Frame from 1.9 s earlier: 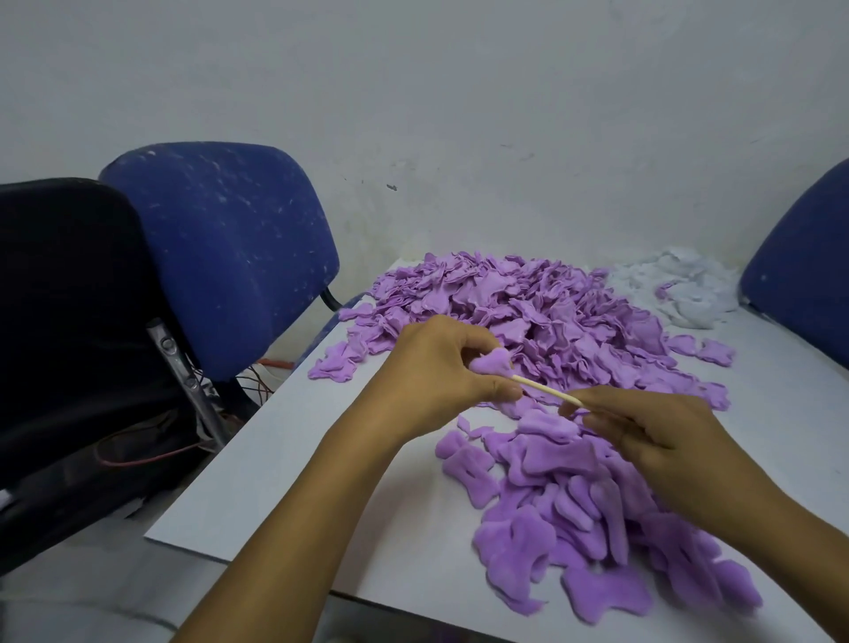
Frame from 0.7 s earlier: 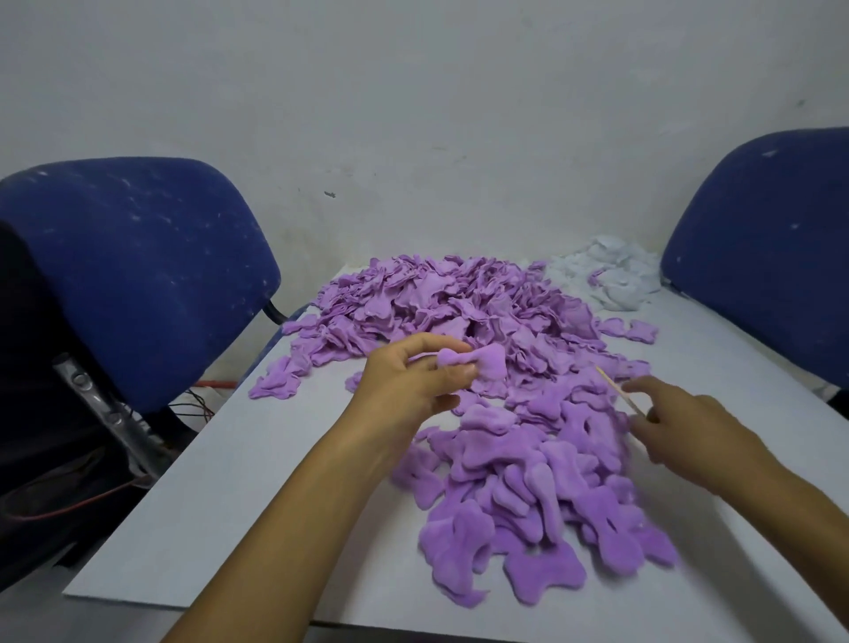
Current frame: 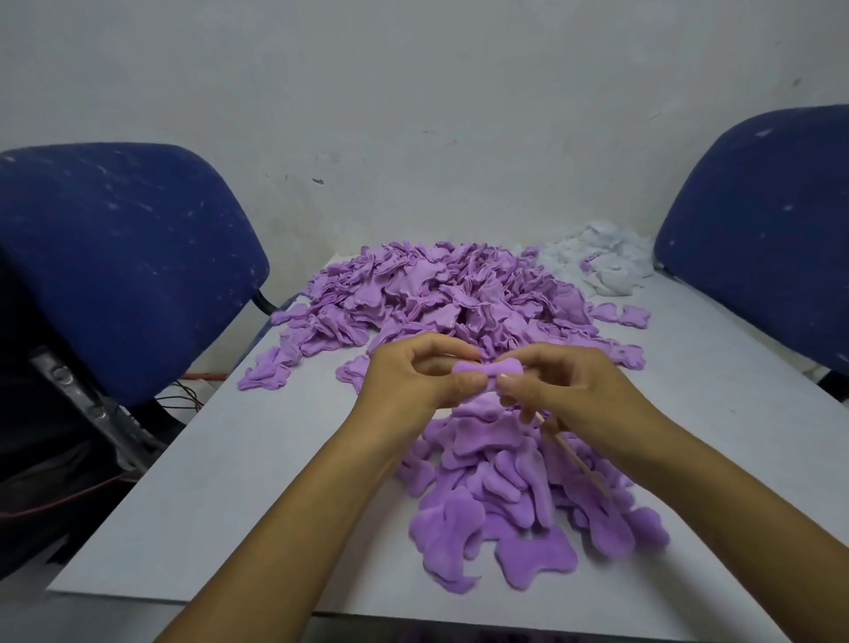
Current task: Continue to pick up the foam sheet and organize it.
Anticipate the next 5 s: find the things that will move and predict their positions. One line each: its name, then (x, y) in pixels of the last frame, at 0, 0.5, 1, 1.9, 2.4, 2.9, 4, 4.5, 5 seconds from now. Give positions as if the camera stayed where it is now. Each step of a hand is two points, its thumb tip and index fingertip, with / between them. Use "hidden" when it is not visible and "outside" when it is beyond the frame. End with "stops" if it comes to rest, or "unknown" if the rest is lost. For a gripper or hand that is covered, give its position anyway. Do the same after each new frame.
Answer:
purple bone-shaped foam piece: (488, 370) (491, 434) stops
purple bone-shaped foam piece: hidden hidden (446, 318) (470, 332) (446, 327) (466, 323) (480, 323) (508, 329) (473, 349)
left hand: (483, 384)/(477, 359) (427, 350)/(438, 358) (442, 329)/(437, 310) (456, 325)/(460, 319) (453, 326)/(456, 314) (458, 329)/(455, 327) (483, 322)/(478, 330) (493, 302)/(494, 304) (456, 330)/(459, 328)
right hand: (497, 378)/(488, 370) (514, 338)/(514, 351) (459, 320)/(448, 304) (479, 334)/(490, 328) (463, 344)/(462, 332) (462, 334)/(455, 332) (493, 342)/(503, 357) (489, 318)/(529, 324) (462, 362)/(454, 320)

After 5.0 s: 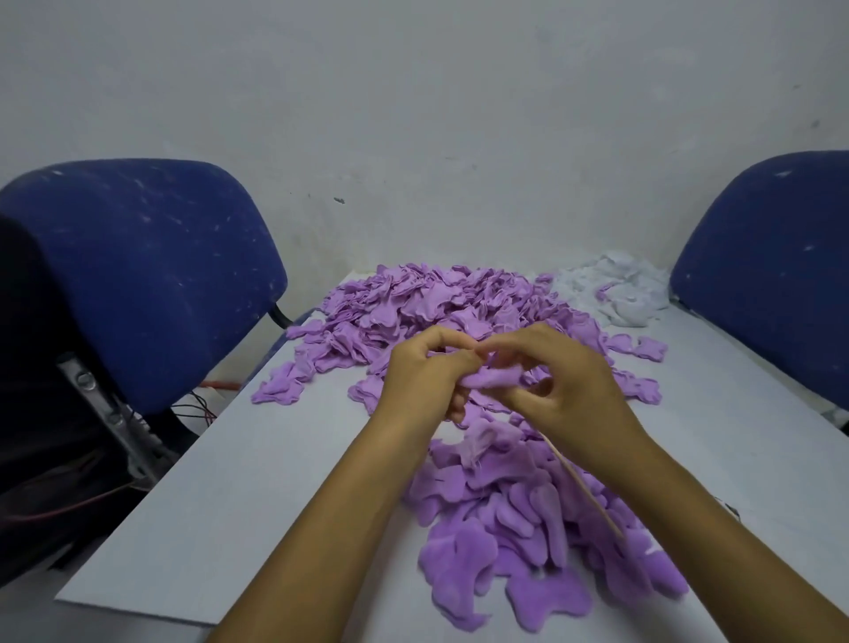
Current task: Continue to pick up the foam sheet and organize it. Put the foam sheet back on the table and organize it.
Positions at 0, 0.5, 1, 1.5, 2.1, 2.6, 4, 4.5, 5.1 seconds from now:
thin wooden stick: (577, 479) (577, 479) (577, 479) (577, 479) (577, 479) (577, 479) (536, 374) (511, 386) (516, 378)
purple bone-shaped foam piece: (491, 378) (493, 350) (484, 348) (525, 353) (474, 349) (495, 344) (495, 369) (450, 324) (454, 321)
left hand: (474, 358)/(478, 357) (472, 342)/(469, 346) (477, 339)/(482, 343) (540, 366)/(530, 382) (461, 329)/(456, 331) (486, 338)/(479, 335) (491, 384)/(475, 315) (447, 327)/(443, 319) (453, 326)/(452, 316)
right hand: (480, 391)/(474, 349) (475, 380)/(472, 373) (498, 365)/(494, 370) (543, 352)/(549, 361) (498, 357)/(481, 337) (511, 356)/(507, 350) (509, 376)/(511, 389) (505, 390)/(488, 393) (507, 381)/(488, 377)

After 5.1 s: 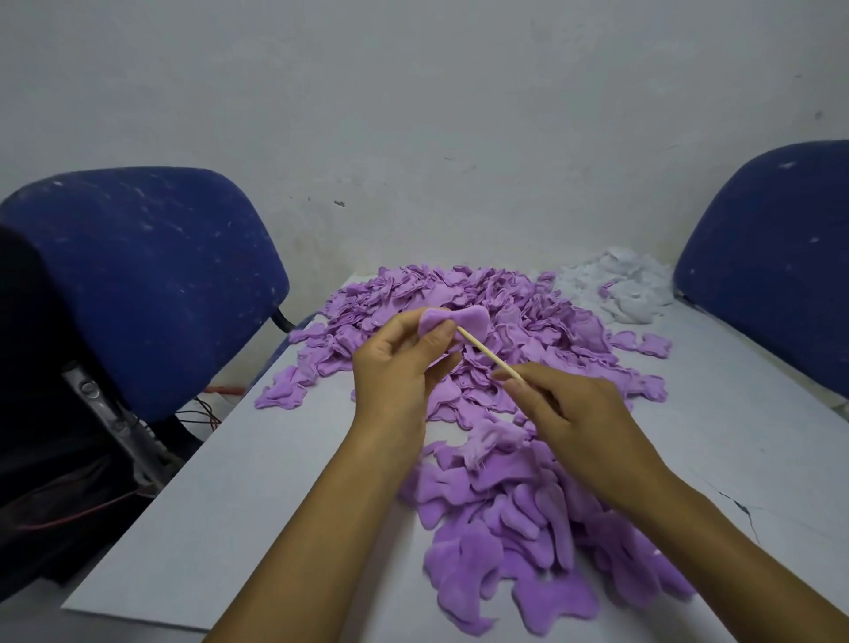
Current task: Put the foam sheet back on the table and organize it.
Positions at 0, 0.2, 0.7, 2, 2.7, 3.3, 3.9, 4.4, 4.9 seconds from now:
thin wooden stick: (519, 378) (519, 380) (525, 378) (514, 385) (536, 411) (556, 435) stops
purple bone-shaped foam piece: (454, 322) (459, 325) (485, 333) (469, 355) (476, 348) (473, 359) hidden hidden hidden
purple bone-shaped foam piece: hidden hidden hidden hidden hidden hidden (466, 420) (493, 376) (494, 372)
left hand: (454, 327)/(452, 317) (457, 332)/(457, 317) (470, 330)/(485, 329) (464, 343)/(483, 352) (468, 345)/(475, 343) (455, 349)/(457, 350) (450, 423)/(470, 402) (471, 367)/(481, 361) (477, 354)/(485, 348)
right hand: (509, 381)/(490, 378) (510, 382)/(491, 380) (511, 378)/(491, 378) (506, 386)/(486, 394) (516, 350)/(488, 346) (509, 370)/(502, 347) (485, 426)/(477, 426) (504, 370)/(509, 354) (511, 359)/(518, 330)

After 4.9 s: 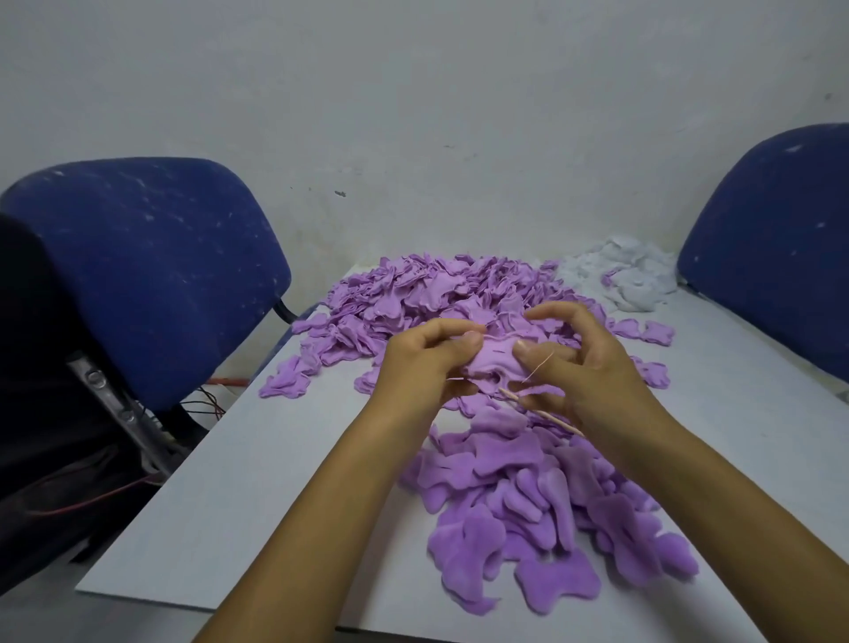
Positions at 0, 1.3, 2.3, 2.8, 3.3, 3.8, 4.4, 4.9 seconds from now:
purple bone-shaped foam piece: (496, 358) (493, 377) (546, 347) (500, 354) (514, 351) (520, 348) (508, 348) (534, 343)
left hand: (480, 340)/(487, 335) (473, 351)/(469, 356) (527, 331)/(523, 332) (479, 334)/(474, 348) (501, 351)/(492, 355) (525, 351)/(517, 344) (511, 335)/(504, 349) (549, 351)/(540, 367)
right hand: (513, 345)/(521, 316) (499, 362)/(507, 417) (538, 349)/(565, 353) (498, 395)/(516, 329) (498, 368)/(502, 368) (529, 366)/(532, 374) (514, 354)/(528, 375) (544, 354)/(559, 343)

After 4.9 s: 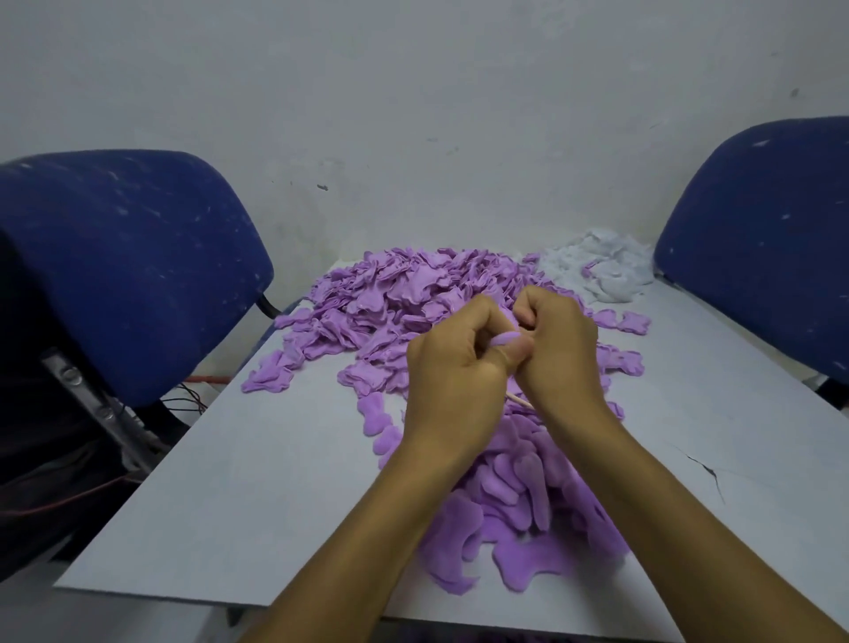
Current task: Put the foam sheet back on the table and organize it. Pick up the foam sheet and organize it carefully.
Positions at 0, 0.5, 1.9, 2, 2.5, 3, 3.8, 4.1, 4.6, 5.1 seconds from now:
purple bone-shaped foam piece: (508, 331) (463, 329) (501, 350) (504, 336) (520, 335) (538, 346) (483, 332) (489, 330) (488, 344) (567, 508)
left hand: (521, 339)/(512, 354) (456, 317)/(448, 311) (513, 370)/(494, 384) (518, 365)/(496, 375) (536, 367)/(506, 385) (543, 361)/(548, 393) (476, 329)/(475, 328) (477, 333)/(481, 334) (459, 321)/(479, 332) (416, 321)/(430, 322)
right hand: (520, 342)/(532, 331) (479, 327)/(470, 317) (503, 322)/(508, 315) (513, 319)/(519, 314) (527, 314)/(530, 309) (528, 307)/(534, 306) (497, 328)/(488, 331) (500, 327)/(496, 327) (509, 334)/(497, 331) (489, 344)/(476, 343)

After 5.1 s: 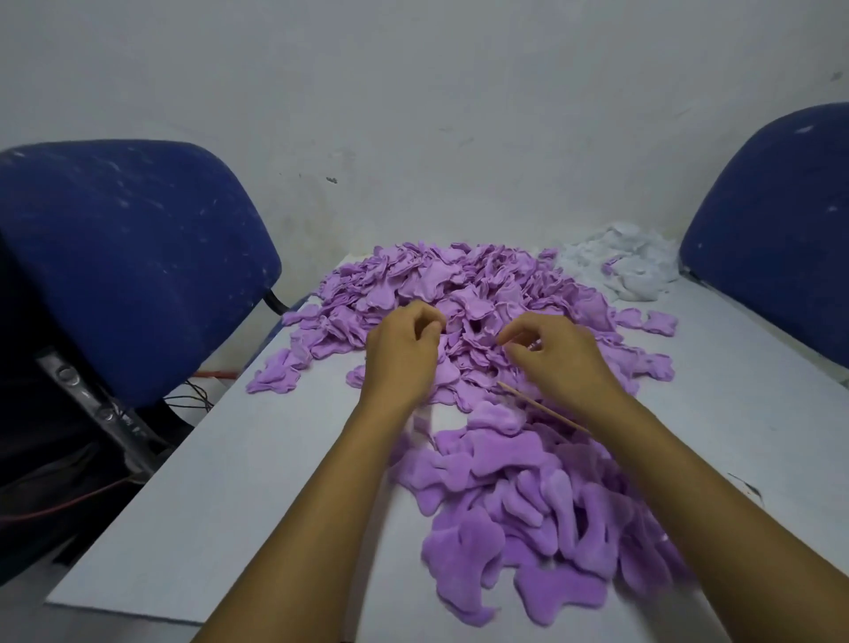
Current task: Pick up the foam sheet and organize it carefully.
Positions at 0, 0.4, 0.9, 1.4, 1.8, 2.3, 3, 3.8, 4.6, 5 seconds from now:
purple bone-shaped foam piece: hidden (414, 348) (445, 327) (500, 362) (531, 359) (514, 368) (523, 354) (494, 358) (505, 341) (506, 345)
left hand: (430, 321)/(445, 322) (386, 361)/(405, 331) (436, 321)/(433, 322) (480, 364)/(486, 351) (519, 353)/(517, 349) (502, 354)/(500, 360) (529, 357)/(522, 368) (478, 340)/(481, 343) (491, 331)/(487, 339) (505, 344)/(499, 353)
right hand: (509, 346)/(495, 345) (429, 360)/(419, 335) (454, 328)/(452, 316) (518, 359)/(517, 351) (535, 363)/(523, 355) (547, 344)/(530, 399) (542, 369)/(557, 388) (491, 388)/(484, 336) (516, 365)/(517, 368) (501, 350)/(538, 379)

